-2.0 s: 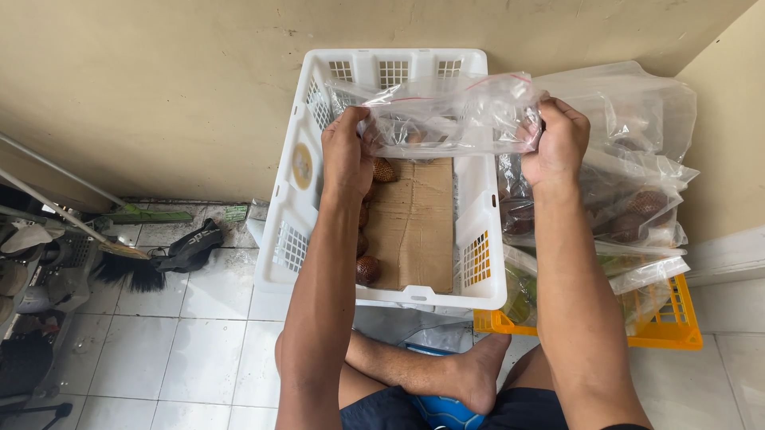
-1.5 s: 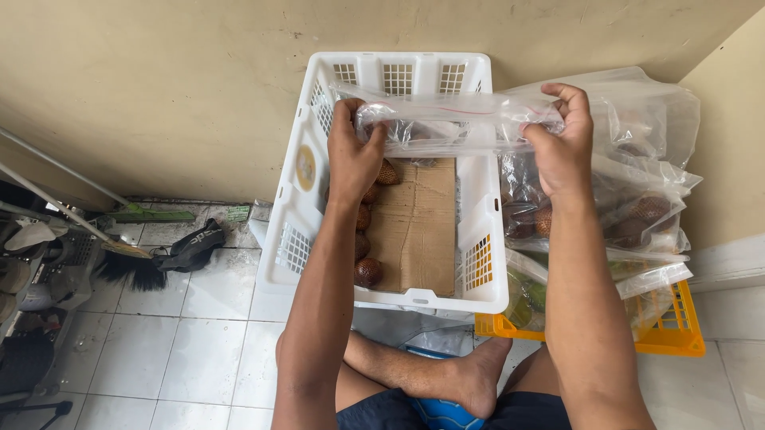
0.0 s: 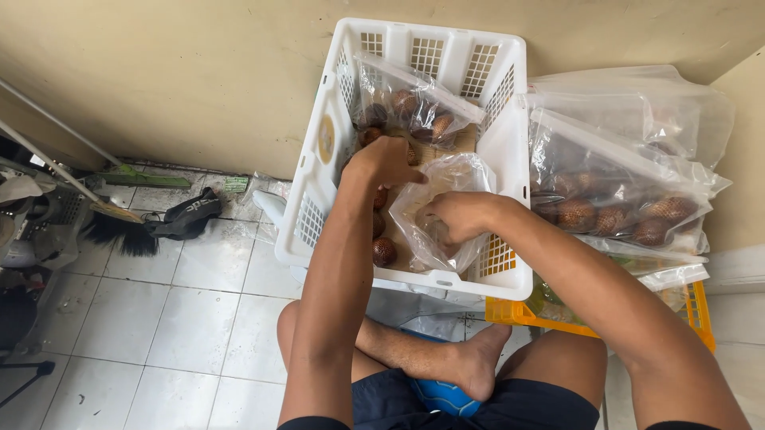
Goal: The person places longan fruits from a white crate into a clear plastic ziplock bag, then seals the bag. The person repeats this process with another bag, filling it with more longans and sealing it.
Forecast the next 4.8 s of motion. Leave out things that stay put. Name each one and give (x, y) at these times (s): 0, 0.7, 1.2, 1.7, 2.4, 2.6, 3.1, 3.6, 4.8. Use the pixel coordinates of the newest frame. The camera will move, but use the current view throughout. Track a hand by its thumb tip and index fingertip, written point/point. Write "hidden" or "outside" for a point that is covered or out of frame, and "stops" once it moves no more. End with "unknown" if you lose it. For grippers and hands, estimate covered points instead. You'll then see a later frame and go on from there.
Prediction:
clear ziplock bag with red seal line: (440, 213) (427, 200) (427, 200) (442, 219) (437, 217) (451, 205) (451, 205) (439, 217) (439, 213)
brown scaly fruit: (384, 251) (397, 206) (412, 155) (437, 164) (449, 207) (453, 222) stops
brown scaly fruit: (377, 225) (377, 225) (377, 225) (377, 225) (377, 225) (377, 225) (369, 222) (428, 178) hidden
left hand: (423, 176)/(397, 182) (383, 72)/(365, 103) (370, 84)/(368, 92) (420, 174)/(411, 156) (414, 156)/(398, 172) (386, 133)/(381, 123) (387, 132)/(383, 124) (403, 167)/(401, 178) (388, 195)/(384, 180)
right hand: (448, 246)/(436, 227) (376, 250)/(396, 241) (421, 177)/(398, 141) (426, 189)/(424, 161) (425, 198)/(433, 192) (375, 221)/(383, 208) (370, 238)/(381, 226) (430, 192)/(418, 172) (439, 207)/(429, 190)

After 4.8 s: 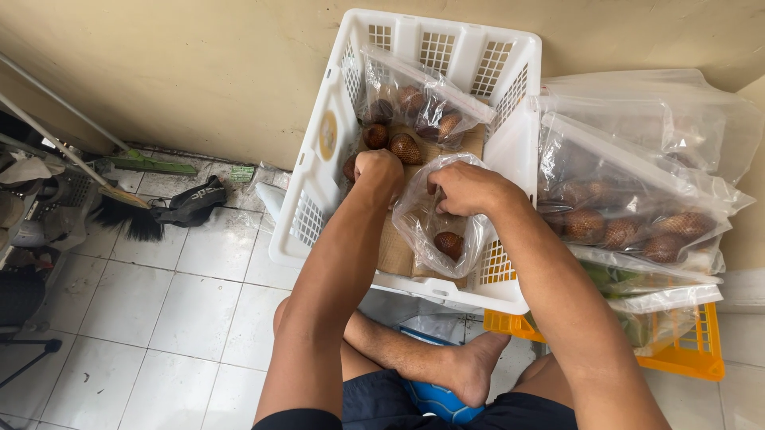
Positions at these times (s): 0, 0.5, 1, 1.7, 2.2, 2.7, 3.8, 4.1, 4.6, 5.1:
brown scaly fruit: (405, 148) (405, 148) (403, 147) (452, 123) (465, 133) (448, 143) (446, 167) (437, 182) (428, 200) (428, 200)
left hand: (391, 194)/(388, 178) (399, 206)/(390, 184) (398, 151)/(394, 137) (441, 118)/(436, 116) (438, 138)/(416, 139) (413, 169)/(416, 172) (419, 143)/(413, 150) (418, 144)/(412, 154) (376, 152)/(377, 155) (379, 151)/(373, 149)
right hand: (442, 210)/(433, 191) (441, 197)/(441, 181) (443, 184)/(441, 172) (459, 110)/(453, 107) (442, 142)/(458, 122) (433, 141)/(431, 138) (444, 176)/(441, 161) (436, 194)/(427, 175) (439, 183)/(436, 183) (441, 163)/(437, 163)

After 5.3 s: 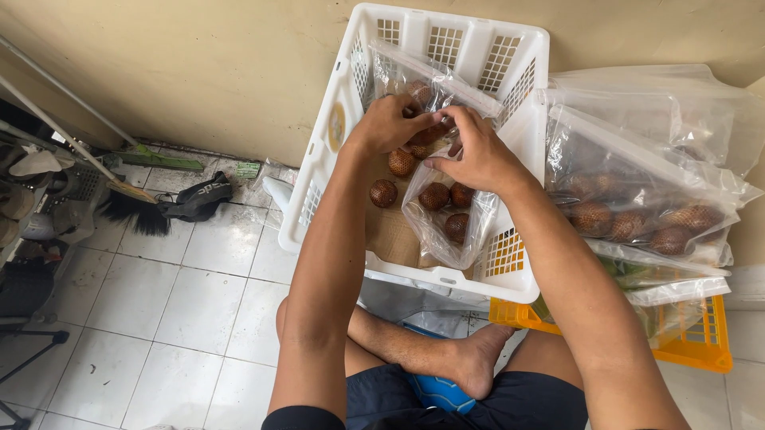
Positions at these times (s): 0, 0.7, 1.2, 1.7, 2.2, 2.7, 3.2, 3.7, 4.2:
brown scaly fruit: (428, 129) (445, 189) (440, 218) stops
brown scaly fruit: (382, 192) (382, 192) (382, 192) (384, 191) (450, 117) (480, 100) (476, 110) (481, 102) (476, 104)
left hand: (433, 117)/(420, 117) (429, 183)/(410, 176) (415, 165)/(403, 183) (393, 217)/(382, 192) (440, 139)/(459, 96) (445, 115)/(472, 84) (464, 102)/(467, 92) (460, 105)/(460, 98) (449, 92)/(451, 92)
right hand: (430, 160)/(442, 112) (447, 211)/(434, 181) (442, 200)/(438, 193) (445, 195)/(443, 187) (470, 101)/(461, 104) (469, 113)/(498, 71) (458, 135)/(488, 86) (478, 125)/(491, 76) (468, 127)/(489, 80)

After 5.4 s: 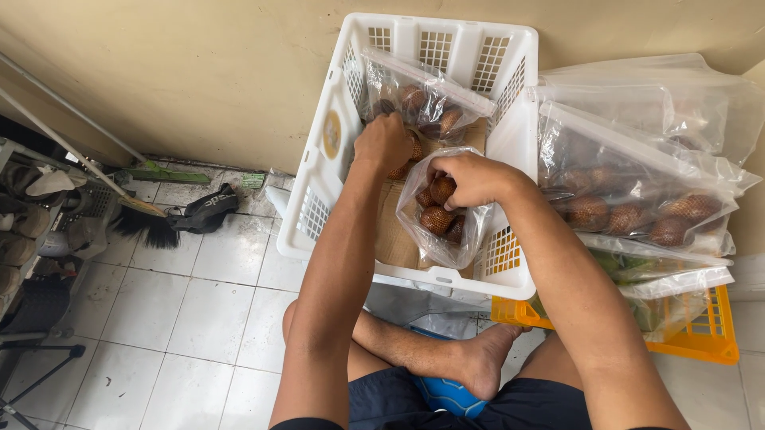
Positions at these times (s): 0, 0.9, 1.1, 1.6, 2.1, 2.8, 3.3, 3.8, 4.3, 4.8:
clear ziplock bag with red seal line: (443, 210) (441, 208) (441, 208) (446, 208) (442, 169) (463, 155) (470, 157) (456, 140) (445, 149) (455, 150)
brown scaly fruit: (442, 188) (454, 200) (454, 200) (454, 200) hidden hidden hidden hidden hidden hidden
left hand: (402, 140)/(399, 134) (428, 157)/(421, 154) (423, 160)/(416, 158) (433, 199)/(394, 191) (420, 110)/(410, 126) (421, 175)/(421, 175) (433, 208)/(434, 198) (419, 122)/(409, 108) (373, 136)/(372, 123) (422, 136)/(425, 141)
right hand: (447, 209)/(432, 178) (471, 195)/(466, 189) (456, 185)/(450, 188) (464, 176)/(462, 158) (454, 136)/(467, 144) (520, 103)/(525, 95) (522, 101)/(526, 94) (507, 105)/(507, 99) (503, 99)/(509, 96) (500, 98)/(509, 82)

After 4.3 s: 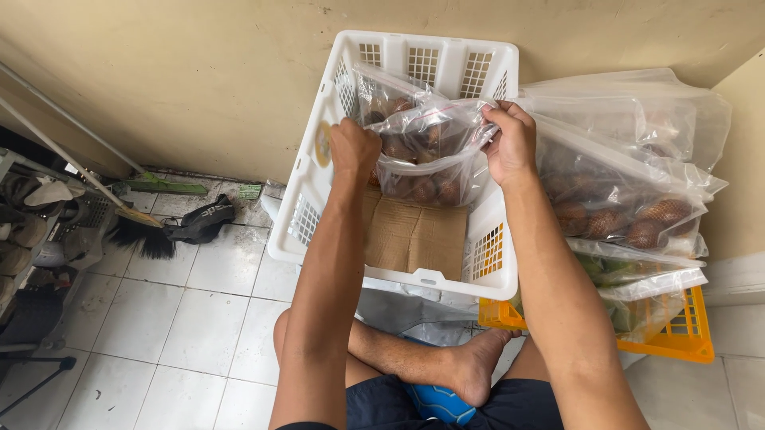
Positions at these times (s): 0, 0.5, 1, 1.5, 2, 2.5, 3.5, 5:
clear ziplock bag with red seal line: (430, 155) (439, 156) (431, 162) (438, 153) (439, 155) (441, 146) (432, 144) (457, 137)
left hand: (362, 144)/(361, 132) (408, 143)/(412, 148) (372, 134)/(376, 120) (382, 102)/(379, 104) (376, 123)/(373, 112) (374, 105)/(376, 110) (403, 124)/(402, 124) (389, 105)/(388, 96)
right hand: (484, 108)/(489, 105) (481, 107)/(488, 91) (496, 134)/(490, 116) (517, 117)/(514, 106) (514, 126)/(524, 97) (529, 123)/(524, 115) (479, 108)/(484, 120) (559, 107)/(567, 79)

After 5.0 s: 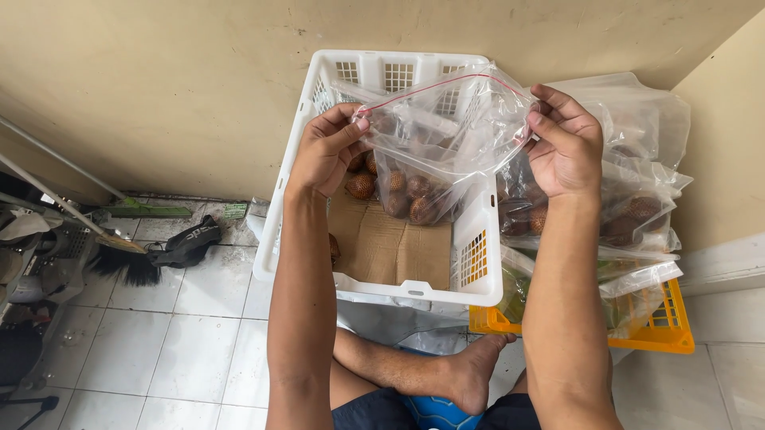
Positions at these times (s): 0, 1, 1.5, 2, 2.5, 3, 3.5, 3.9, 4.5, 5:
clear ziplock bag with red seal line: (436, 149) (426, 169) (414, 169) (414, 165) (406, 165) (415, 198) (393, 194) (401, 195) (399, 201) (403, 203)
left hand: (368, 122)/(367, 114) (326, 150)/(336, 149) (284, 111)/(268, 128) (329, 129)/(320, 133) (299, 126)/(304, 123) (440, 172)/(433, 151) (485, 130)/(493, 123) (451, 131)/(450, 138) (446, 152)/(434, 156) (402, 128)/(408, 139)
right hand: (531, 116)/(536, 90) (574, 107)/(583, 99) (551, 94)/(552, 91) (546, 88)/(548, 49) (544, 81)/(540, 86) (516, 150)/(529, 151) (503, 145)/(503, 136) (460, 147)/(458, 148) (452, 165)/(454, 168) (445, 168)/(452, 174)

